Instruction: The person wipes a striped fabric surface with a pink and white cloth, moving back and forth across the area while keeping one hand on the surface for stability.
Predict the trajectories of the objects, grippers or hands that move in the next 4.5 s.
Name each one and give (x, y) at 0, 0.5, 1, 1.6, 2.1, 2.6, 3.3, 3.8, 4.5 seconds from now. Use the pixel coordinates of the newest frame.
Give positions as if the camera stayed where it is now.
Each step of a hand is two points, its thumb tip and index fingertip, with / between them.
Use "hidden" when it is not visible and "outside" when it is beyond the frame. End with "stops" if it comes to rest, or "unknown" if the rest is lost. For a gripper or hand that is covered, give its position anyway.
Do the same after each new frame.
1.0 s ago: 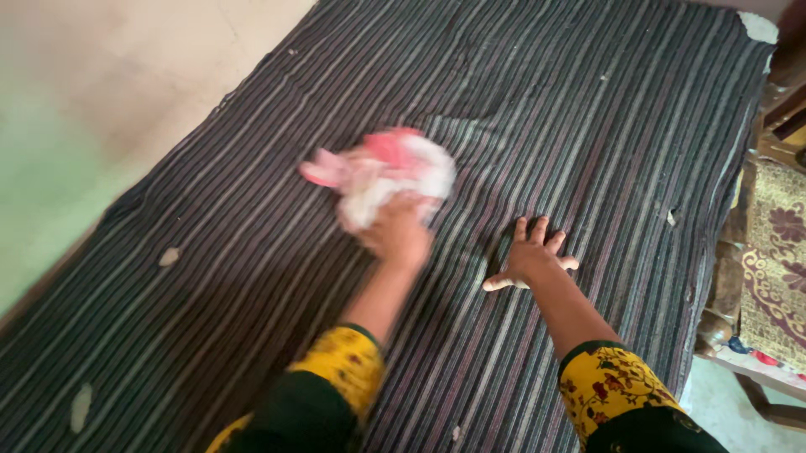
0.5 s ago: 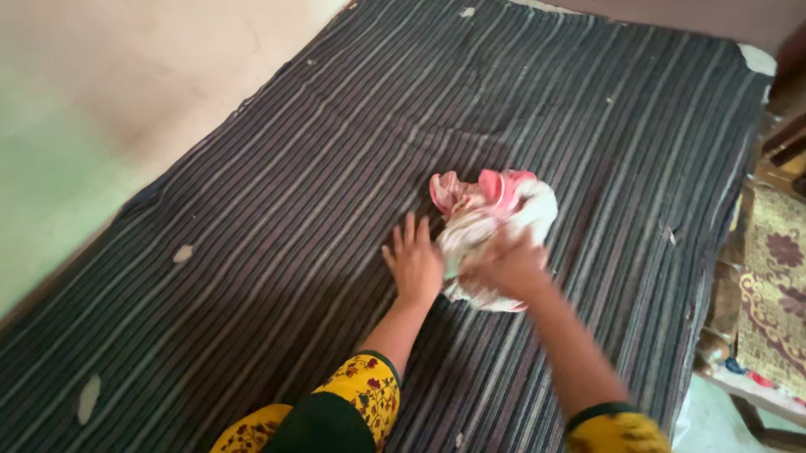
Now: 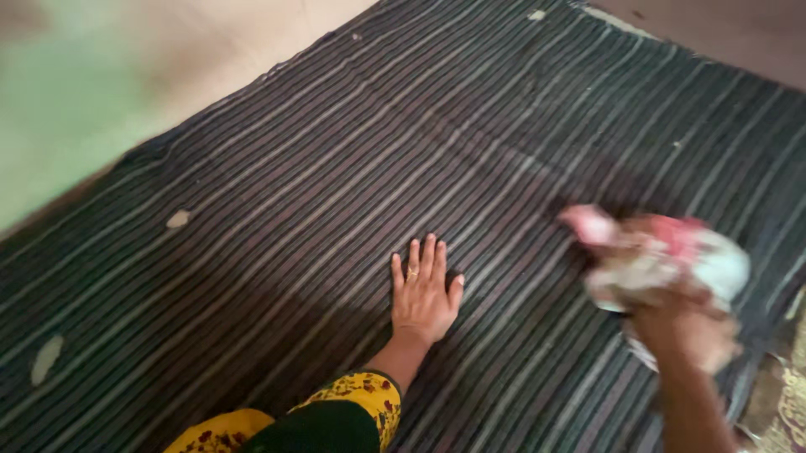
pink and white cloth: (661, 264) (493, 251) (676, 275) (547, 260) (563, 269) (630, 281) (508, 268) (651, 292) (639, 280)
right hand: (619, 295)/(666, 281) (469, 298)/(485, 269) (639, 303)/(690, 287) (557, 299)/(587, 272) (536, 300)/(557, 274) (616, 315)/(651, 289) (514, 310)/(531, 288) (614, 307)/(648, 300) (618, 312)/(653, 298)

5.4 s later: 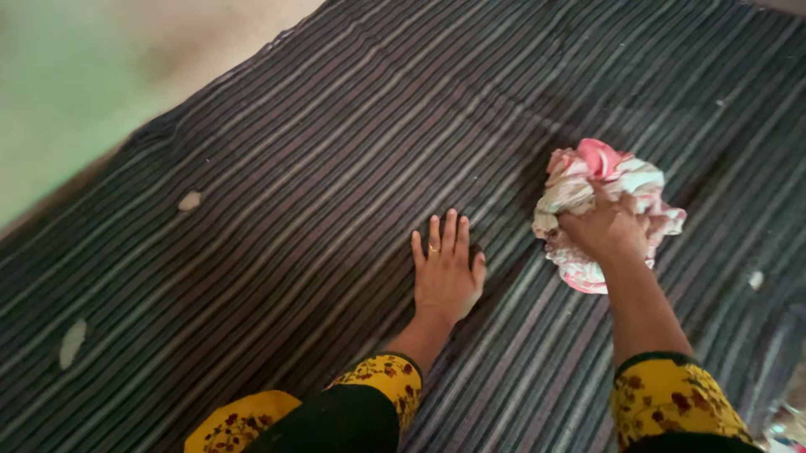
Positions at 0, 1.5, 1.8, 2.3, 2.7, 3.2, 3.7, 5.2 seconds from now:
pink and white cloth: (602, 205) (528, 253) (537, 198) (539, 307) (555, 206) (624, 362) (667, 273) (651, 335)
left hand: (478, 255)/(460, 217) (465, 253)/(460, 216) (477, 256)/(459, 216) (477, 255)/(457, 218) (477, 255)/(458, 217) (546, 316)/(546, 274) (599, 324)/(589, 274) (581, 324)/(579, 277)
right hand: (553, 220)/(583, 188) (498, 279)/(518, 238) (514, 214)/(531, 175) (507, 338)/(528, 291) (528, 220)/(553, 183) (591, 387)/(613, 340) (656, 277)/(691, 249) (628, 365)/(663, 336)

